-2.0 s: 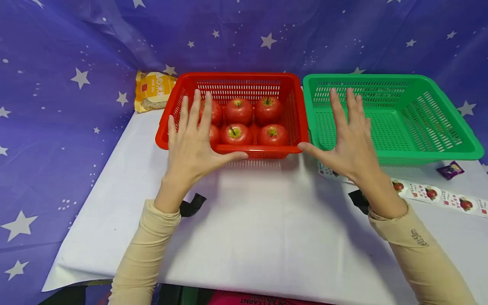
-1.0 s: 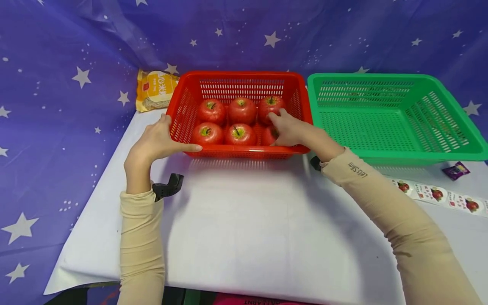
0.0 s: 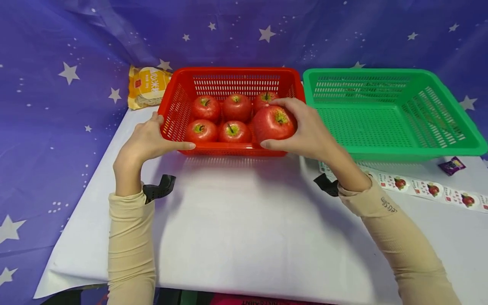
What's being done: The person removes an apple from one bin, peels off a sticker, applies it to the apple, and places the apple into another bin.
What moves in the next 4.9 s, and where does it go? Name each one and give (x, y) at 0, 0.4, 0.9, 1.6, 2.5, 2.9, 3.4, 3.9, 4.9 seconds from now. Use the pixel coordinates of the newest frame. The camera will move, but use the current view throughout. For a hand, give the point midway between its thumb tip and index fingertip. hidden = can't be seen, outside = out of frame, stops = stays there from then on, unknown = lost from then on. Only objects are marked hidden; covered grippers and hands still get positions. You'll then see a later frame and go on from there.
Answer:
red apple: (274, 125) (283, 178) (283, 191) (290, 191) (294, 192) stops
white strip of apple stickers: (417, 187) (417, 187) (417, 187) (423, 186) (397, 174) (393, 173) (388, 174) (386, 173) (386, 163)
white apple-print sticker: (336, 169) (336, 169) (336, 169) (338, 167) (329, 182) (326, 182) (326, 181) (324, 174) (328, 174)
left hand: (178, 132) (175, 128) (279, 185) (289, 192) (322, 179) (319, 181) (323, 184) (323, 179) (325, 177)
right hand: (265, 125) (277, 180) (277, 192) (349, 167) (332, 175) (331, 176) (327, 177) (328, 176) (331, 168)

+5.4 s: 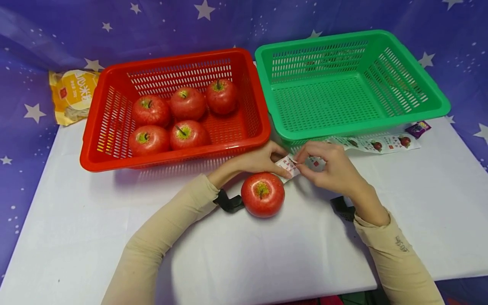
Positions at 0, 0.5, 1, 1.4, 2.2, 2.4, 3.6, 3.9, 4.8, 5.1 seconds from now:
red apple: (262, 195) (262, 195) (262, 195) (262, 195) (262, 195) (262, 198) (264, 183) (264, 178) stops
white strip of apple stickers: (351, 144) (348, 143) (347, 143) (348, 145) (341, 146) stops
white apple-print sticker: (288, 166) (336, 179) (318, 162) (325, 163) (321, 162) (307, 167) (288, 168) (288, 162) (279, 168) (275, 181)
white apple-print sticker: hidden (319, 150) (295, 168) (298, 167) (289, 166) (289, 166) hidden hidden hidden hidden
left hand: (290, 167) (289, 172) (291, 163) (283, 165) (260, 169) (271, 194) (276, 182) (278, 181) (276, 174) (276, 176)
right hand: (298, 168) (344, 176) (322, 160) (327, 161) (321, 165) (309, 169) (291, 170) (289, 163) (281, 173) (280, 175)

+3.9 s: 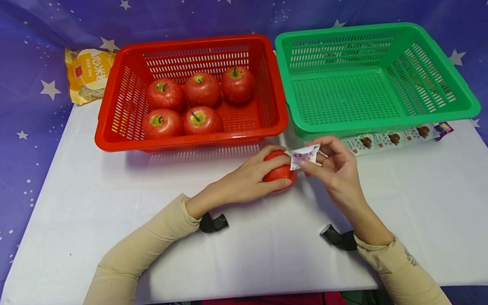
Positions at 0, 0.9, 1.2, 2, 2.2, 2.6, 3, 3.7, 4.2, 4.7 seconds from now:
red apple: (278, 171) (279, 167) (279, 169) (278, 169) (278, 170) (277, 176) (275, 176) (275, 178) (273, 179) (295, 174)
white apple-print sticker: (304, 157) (294, 162) (289, 176) (284, 172) (284, 174) (283, 170) (281, 175) (279, 175) (280, 175) (296, 181)
left hand: (292, 175) (290, 169) (290, 170) (290, 172) (290, 174) (289, 171) (284, 167) (280, 162) (277, 162) (304, 164)
right hand: (305, 158) (296, 168) (295, 170) (291, 170) (290, 171) (287, 168) (287, 169) (280, 161) (280, 175) (298, 179)

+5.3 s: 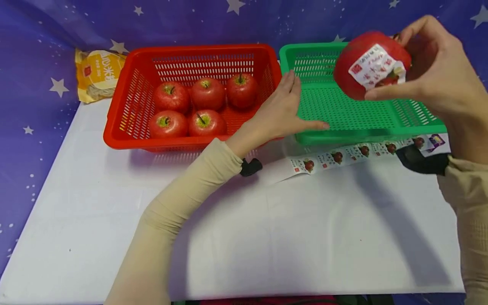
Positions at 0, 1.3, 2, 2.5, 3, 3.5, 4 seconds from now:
red apple: (371, 66) (307, 84) stops
red apple: (207, 125) (207, 125) (207, 125) (207, 125) (204, 124) (214, 109) (251, 172)
white apple-print sticker: (377, 69) (306, 93) (312, 94) stops
left hand: (312, 101) (309, 110) (231, 101) (131, 119) (130, 117) (131, 117) (133, 121)
right hand: (379, 72) (314, 86) (289, 44) (195, 114) (197, 126) (206, 111) (248, 174)

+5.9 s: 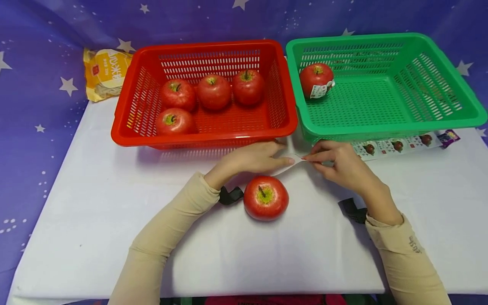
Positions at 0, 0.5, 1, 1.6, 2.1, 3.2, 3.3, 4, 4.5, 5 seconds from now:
red apple: (266, 198) (266, 198) (266, 198) (266, 198) (266, 198) (266, 198) (274, 199) (273, 180) stops
white strip of apple stickers: (361, 150) (355, 149) (354, 149) (337, 155) (343, 153) stops
white apple-print sticker: (310, 162) (310, 159) (307, 157) (323, 156) (349, 143) (326, 152) (329, 150) (293, 179) (289, 179) (287, 178)
left hand: (288, 163) (301, 158) (303, 160) (296, 161) (287, 156) (289, 169) (285, 193) (283, 174) stops
right hand: (309, 163) (301, 168) (304, 169) (333, 158) (358, 147) (326, 151) (327, 152) (293, 182) stops

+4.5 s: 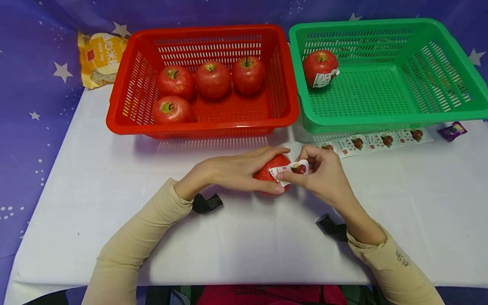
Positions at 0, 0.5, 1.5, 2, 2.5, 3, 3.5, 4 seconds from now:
red apple: (272, 174) (273, 174) (269, 173) (267, 171) (267, 172) (278, 175) (323, 181) (425, 2)
white apple-print sticker: (289, 172) (287, 171) (278, 172) (274, 168) (274, 170) (286, 174) (349, 195) (453, 5)
left hand: (284, 168) (282, 169) (278, 169) (275, 167) (275, 169) (290, 166) (323, 96) (320, 96)
right hand: (292, 174) (291, 173) (291, 168) (289, 173) (291, 174) (281, 172) (338, 185) outside

